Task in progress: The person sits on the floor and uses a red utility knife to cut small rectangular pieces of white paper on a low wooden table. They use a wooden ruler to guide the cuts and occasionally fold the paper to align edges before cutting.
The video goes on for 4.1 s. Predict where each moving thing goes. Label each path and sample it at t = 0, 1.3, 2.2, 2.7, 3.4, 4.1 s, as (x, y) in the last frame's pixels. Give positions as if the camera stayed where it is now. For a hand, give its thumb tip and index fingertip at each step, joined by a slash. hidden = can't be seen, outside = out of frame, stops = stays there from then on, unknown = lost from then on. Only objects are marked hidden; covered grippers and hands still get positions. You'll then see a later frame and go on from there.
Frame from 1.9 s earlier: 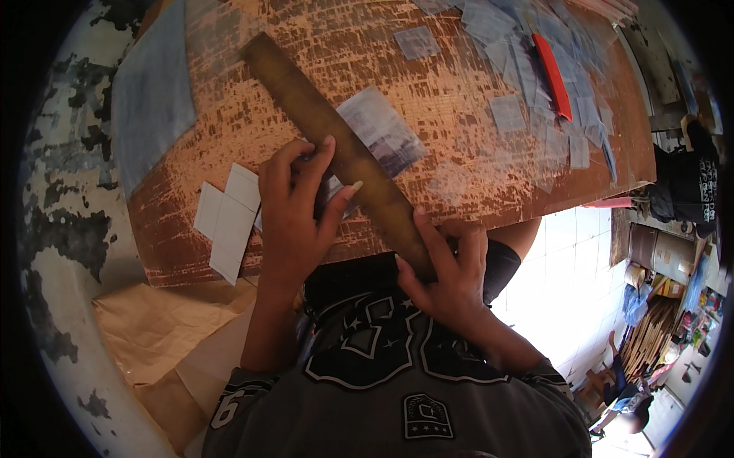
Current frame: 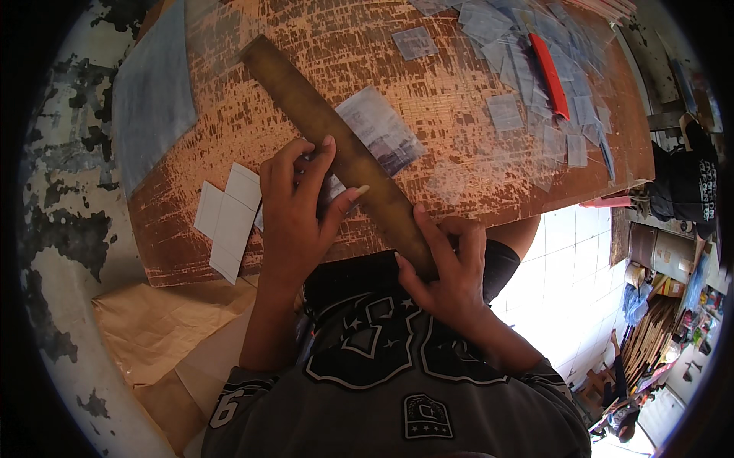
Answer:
red utility knife: (549, 76) (546, 64) (367, 136) (383, 166) (381, 135) (371, 152)
left hand: (357, 193)/(331, 140) (374, 192)/(337, 141) stops
right hand: (405, 259)/(421, 205) (547, 73)/(553, 53) (407, 172)/(385, 124) (423, 208)/(398, 151) (419, 171)/(401, 119) (417, 193)/(390, 135)

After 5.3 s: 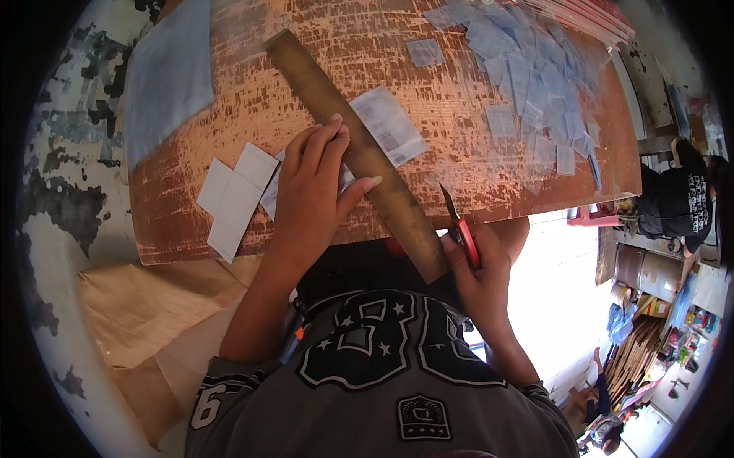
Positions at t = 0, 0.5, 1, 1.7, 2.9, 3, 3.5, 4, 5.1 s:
red utility knife: (464, 232) (462, 230) (461, 230) (462, 230) (387, 127) (385, 126) (380, 123) (382, 130) (409, 214)
right hand: (445, 243)/(457, 239) (432, 247)/(444, 233) (432, 249)/(441, 230) (433, 247)/(442, 231) (409, 153)/(390, 113) (407, 151)/(386, 111) (405, 151)/(379, 113) (402, 155)/(382, 116) (397, 249)/(431, 220)

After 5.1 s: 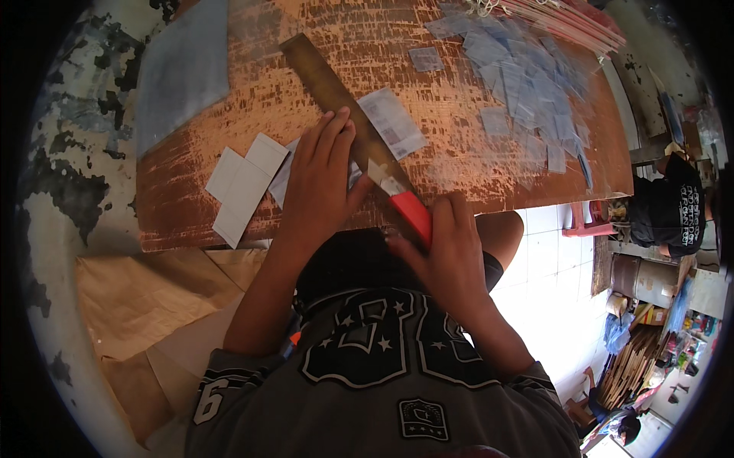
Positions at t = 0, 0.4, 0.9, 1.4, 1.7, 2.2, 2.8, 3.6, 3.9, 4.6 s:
red utility knife: (409, 207) (412, 197) (404, 203) (408, 217) (409, 231) (408, 243) (408, 240) (413, 245) stops
left hand: (367, 169)/(352, 123) (371, 160)/(347, 118) (362, 151)/(341, 108) (370, 158)/(337, 113) (363, 164)/(341, 113) stops
right hand: (397, 241)/(431, 213) (399, 228)/(429, 208) (392, 224)/(423, 201) (394, 227)/(422, 212) (394, 237)/(422, 225) (393, 245)/(422, 235) (394, 244)/(423, 234) stops

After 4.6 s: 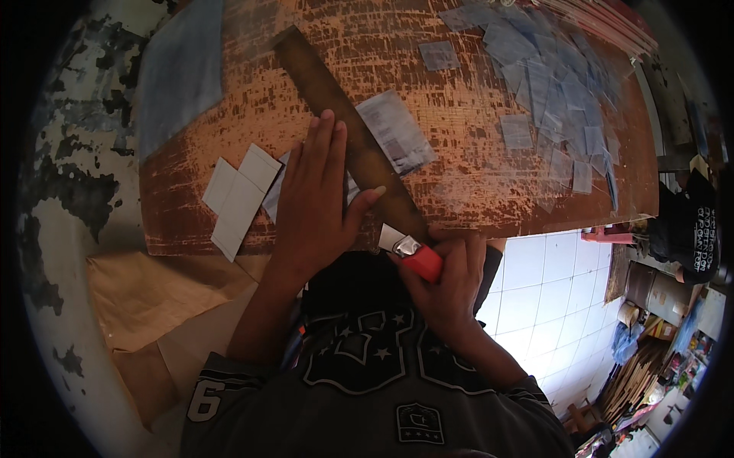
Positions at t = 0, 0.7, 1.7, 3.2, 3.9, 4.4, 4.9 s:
red utility knife: (421, 259) (418, 262) (420, 262) (402, 137) (463, 122) (445, 138) (428, 142)
right hand: (398, 260)/(433, 252) (397, 264)/(430, 253) (403, 260)/(435, 256) (419, 172)/(403, 119) (467, 152)/(461, 95) (448, 162)/(440, 115) (438, 165)/(424, 119)

